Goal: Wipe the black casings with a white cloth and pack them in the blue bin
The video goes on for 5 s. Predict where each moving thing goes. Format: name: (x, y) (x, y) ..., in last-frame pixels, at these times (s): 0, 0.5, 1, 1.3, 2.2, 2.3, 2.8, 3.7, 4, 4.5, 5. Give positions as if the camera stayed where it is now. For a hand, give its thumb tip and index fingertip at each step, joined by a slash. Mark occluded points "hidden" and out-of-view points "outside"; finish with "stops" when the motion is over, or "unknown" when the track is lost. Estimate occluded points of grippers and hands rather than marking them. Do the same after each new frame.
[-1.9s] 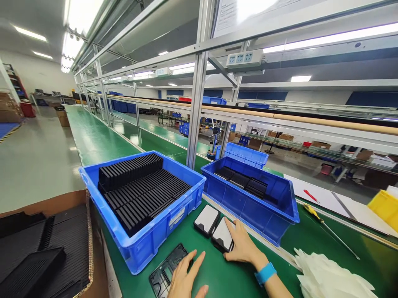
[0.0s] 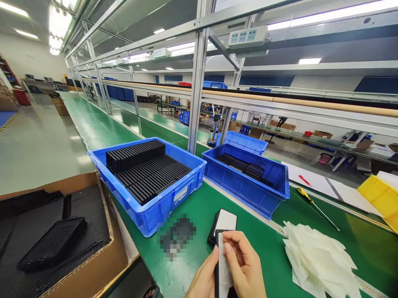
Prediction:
black plastic casing: (226, 265) (227, 271) (224, 266) (219, 266) (179, 227) (181, 228) (173, 234) (173, 234) (173, 234) (173, 234) hidden
black plastic casing: (225, 223) (225, 223) (225, 223) (225, 223) (225, 223) (225, 223) (224, 226) (205, 269) (209, 274) (189, 240) (180, 228)
white sheet: (225, 267) (226, 275) (222, 266) (219, 267) hidden hidden hidden hidden hidden hidden hidden
white sheet: (226, 222) (226, 222) (226, 222) (226, 222) (226, 222) (226, 222) (224, 225) (205, 271) (209, 277) (204, 270) hidden
right hand: (227, 246)/(222, 237) (231, 253)/(226, 251) (235, 255)/(231, 260) (230, 249)/(225, 233) unknown

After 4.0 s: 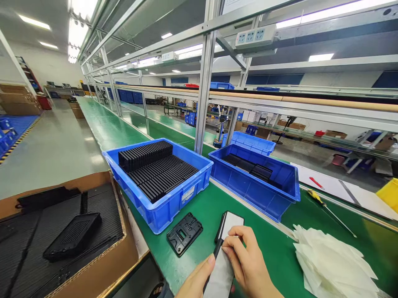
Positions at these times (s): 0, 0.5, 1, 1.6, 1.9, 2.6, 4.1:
black plastic casing: (220, 272) (198, 238) (188, 226) (186, 232) stops
black plastic casing: (231, 224) (231, 224) (231, 224) (213, 248) (215, 264) (212, 273) (182, 224)
white sheet: (220, 274) (214, 268) hidden hidden hidden hidden hidden
left hand: (213, 250)/(228, 261) (193, 224)/(209, 227) (189, 232)/(188, 211) (206, 230)/(219, 232) (209, 246)/(221, 251) (203, 257)/(211, 255) (178, 216)/(182, 207)
right hand: (230, 246)/(226, 252) (241, 275)/(235, 273) unknown

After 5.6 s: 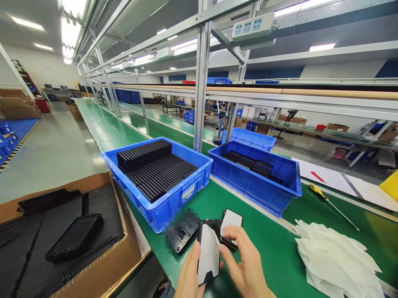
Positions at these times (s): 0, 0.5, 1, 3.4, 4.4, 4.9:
black plastic casing: (209, 252) (198, 230) (189, 221) (194, 228) hidden hidden
black plastic casing: (231, 225) (231, 225) (231, 225) (186, 218) (181, 226) (181, 226)
black plastic casing: hidden hidden hidden (229, 227) (219, 261) (218, 270)
left hand: (198, 241)/(207, 236) (186, 218)/(200, 215) (191, 225)/(189, 207) (186, 214)/(189, 202) (206, 241)/(220, 234) (210, 251)/(221, 246)

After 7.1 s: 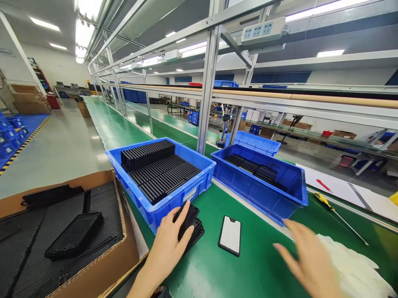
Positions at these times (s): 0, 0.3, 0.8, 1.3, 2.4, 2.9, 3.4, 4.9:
black plastic casing: (185, 220) (188, 225) (181, 230) (181, 230) hidden hidden hidden hidden
black plastic casing: (230, 235) (231, 234) (216, 272) (213, 286) (187, 229) (186, 226) hidden hidden
stack of black casings: hidden hidden hidden hidden hidden hidden (180, 228) (202, 240)
left hand: (189, 223)/(188, 203) (192, 231)/(191, 209) (204, 248)/(216, 228) (208, 252)/(224, 248) (176, 207)/(184, 198) (189, 227)/(184, 201) (173, 233)/(161, 228) (199, 258)/(204, 243)
right hand: (277, 248)/(284, 221) (225, 252)/(230, 216) (228, 259)/(225, 262) (221, 273)/(219, 280) unknown

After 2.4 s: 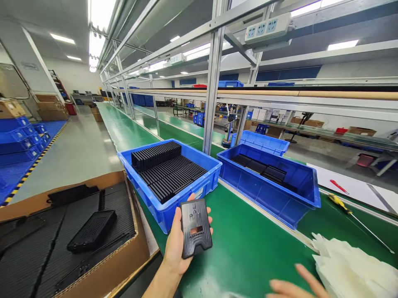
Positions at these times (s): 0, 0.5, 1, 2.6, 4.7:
stack of black casings: hidden hidden (188, 228) (210, 240) (181, 202)
left hand: (185, 207)/(192, 198) (197, 226)/(192, 201) (181, 232)/(170, 227) (207, 258)/(212, 243) (161, 197)/(164, 159)

